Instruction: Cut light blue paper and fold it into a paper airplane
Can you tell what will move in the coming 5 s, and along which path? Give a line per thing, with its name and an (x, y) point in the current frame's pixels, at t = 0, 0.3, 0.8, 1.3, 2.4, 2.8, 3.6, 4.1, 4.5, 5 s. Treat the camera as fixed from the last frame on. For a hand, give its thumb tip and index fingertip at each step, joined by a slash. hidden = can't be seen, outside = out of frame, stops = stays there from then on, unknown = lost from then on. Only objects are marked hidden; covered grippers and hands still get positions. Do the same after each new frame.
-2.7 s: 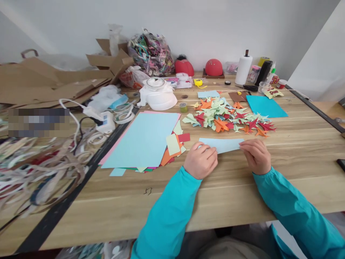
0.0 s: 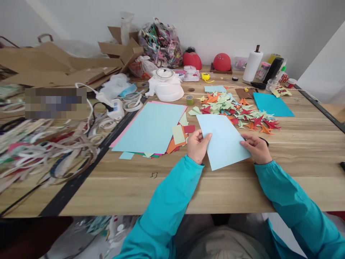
light blue paper sheet: (223, 141) (223, 138) (225, 134) (223, 139) (227, 151) (228, 160) (211, 133) (193, 124) (189, 124) (196, 127)
black scissors: (261, 141) (261, 141) (261, 141) (261, 141) (261, 141) (261, 141) (261, 141) (254, 140) (247, 142) (276, 129)
left hand: (213, 134)/(209, 131) (215, 135)/(210, 128) (216, 136)/(212, 125) (217, 137)/(215, 130) (225, 146)/(223, 142) (227, 153)/(225, 147) (208, 131)/(202, 124) (189, 125)/(190, 121) (188, 124)/(192, 121) (190, 127)/(193, 121)
right hand: (240, 142)/(241, 136) (240, 143)/(240, 136) (240, 144)/(243, 141) (238, 147)/(240, 144) (239, 143)/(239, 145) (249, 134)/(250, 140) (251, 137)/(252, 135) (251, 145)/(247, 138) (245, 148)/(243, 142) (253, 141)/(247, 132)

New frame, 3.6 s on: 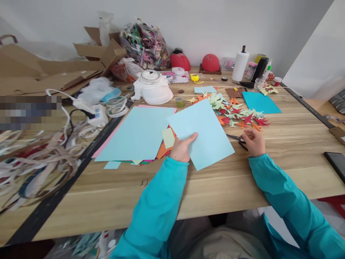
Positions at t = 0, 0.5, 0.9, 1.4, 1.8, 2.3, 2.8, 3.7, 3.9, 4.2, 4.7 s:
light blue paper sheet: (202, 134) (183, 127) (179, 127) (186, 129) (191, 128) (191, 128) (191, 130) (195, 130) stops
black scissors: (241, 141) (240, 140) (234, 143) (245, 139) (239, 144) (238, 147) (235, 152) stops
left hand: (199, 133)/(192, 125) (179, 127)/(180, 123) (177, 126)/(182, 123) (180, 130)/(183, 123) (187, 132)/(184, 124) (186, 130)/(184, 124) (186, 130)/(183, 125) (190, 130)/(187, 124) (193, 134)/(190, 125) (193, 132)/(190, 125) (193, 131)/(193, 127)
right hand: (242, 135)/(243, 133) (243, 143)/(239, 137) (237, 146)/(235, 140) (243, 139)/(237, 131) (241, 147)/(229, 138) (242, 142)/(224, 143) (240, 145)/(223, 154) (240, 142)/(219, 141) (240, 140)/(219, 141) (242, 138)/(220, 141) (241, 142)/(219, 144)

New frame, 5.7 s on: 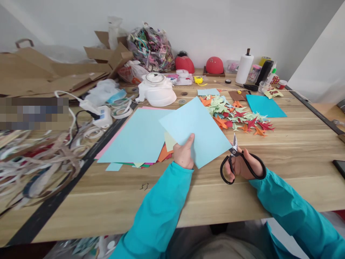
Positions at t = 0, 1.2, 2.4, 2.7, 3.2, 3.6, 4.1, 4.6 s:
light blue paper sheet: (196, 132) (190, 128) (195, 129) (195, 128) (193, 128) (197, 131) stops
right hand: (242, 149)/(220, 147) (251, 141)/(222, 143) (253, 140)/(222, 143) (252, 140)/(224, 141) (252, 140)/(222, 145) (248, 142)/(221, 153) (251, 141)/(222, 150) (252, 140)/(222, 148)

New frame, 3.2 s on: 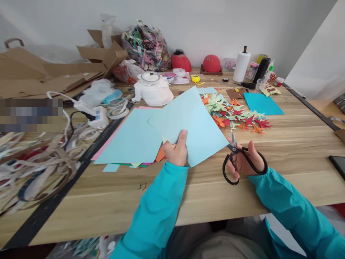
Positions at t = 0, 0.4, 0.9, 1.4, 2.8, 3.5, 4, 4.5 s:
light blue paper sheet: (190, 127) (194, 130) (194, 129) (193, 129) (196, 132) (199, 134) (205, 138) (206, 146)
left hand: (185, 132)/(182, 131) (188, 132)/(185, 132) (188, 132)/(184, 131) (187, 132)/(184, 131) (190, 133)/(186, 131) (193, 135)/(188, 133) (199, 137)/(198, 135) (198, 137)/(195, 131)
right hand: (249, 138)/(219, 143) (245, 140)/(218, 151) (248, 138)/(219, 148) (249, 138)/(219, 146) (249, 137)/(219, 149) (250, 137)/(220, 144) (250, 137)/(223, 146) (248, 139)/(224, 150)

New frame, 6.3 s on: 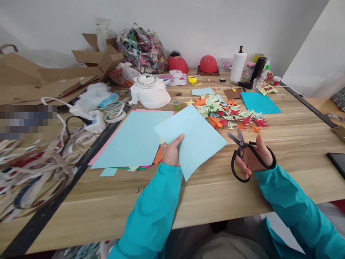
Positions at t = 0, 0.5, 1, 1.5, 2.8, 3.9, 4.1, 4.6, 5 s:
light blue paper sheet: (190, 141) (187, 139) (194, 146) (204, 152) (209, 152) (210, 155) (209, 155) (208, 157) (209, 159)
black scissors: (247, 151) (245, 158) (244, 160) (244, 157) (244, 151) (244, 152) stops
left hand: (184, 135)/(179, 133) (181, 134)/(176, 133) (189, 136)/(185, 133) (198, 141)/(193, 137) (201, 141)/(195, 138) (197, 139)/(195, 136) (198, 139)/(193, 134) (200, 140)/(194, 135) (200, 141)/(195, 137)
right hand: (257, 133)/(224, 142) (251, 137)/(221, 152) (245, 141)/(220, 154) (247, 137)/(222, 151) (247, 135)/(223, 145) (244, 137)/(223, 147) (244, 137)/(222, 149) (245, 138)/(227, 149) (247, 137)/(228, 148)

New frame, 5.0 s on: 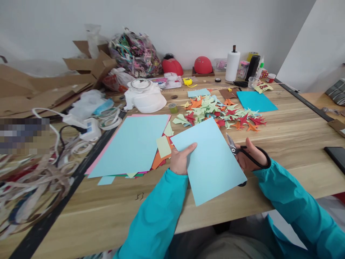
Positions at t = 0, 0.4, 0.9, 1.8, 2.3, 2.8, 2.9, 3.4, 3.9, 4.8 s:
light blue paper sheet: (208, 160) (207, 158) (208, 160) (211, 164) (211, 162) (214, 168) (214, 167) (214, 171) (215, 168) (217, 172)
left hand: (197, 143)/(192, 139) (196, 142)/(190, 138) (197, 143)/(192, 139) (201, 145)/(195, 140) (199, 144)/(194, 138) (196, 143)/(196, 142) (198, 142)/(196, 142) (201, 146)/(197, 143) (201, 144)/(195, 142) (204, 146)/(200, 144)
right hand: (244, 137)/(226, 148) (244, 135)/(221, 145) (246, 133)/(221, 144) (245, 134)/(221, 144) (246, 133)/(222, 138) unknown

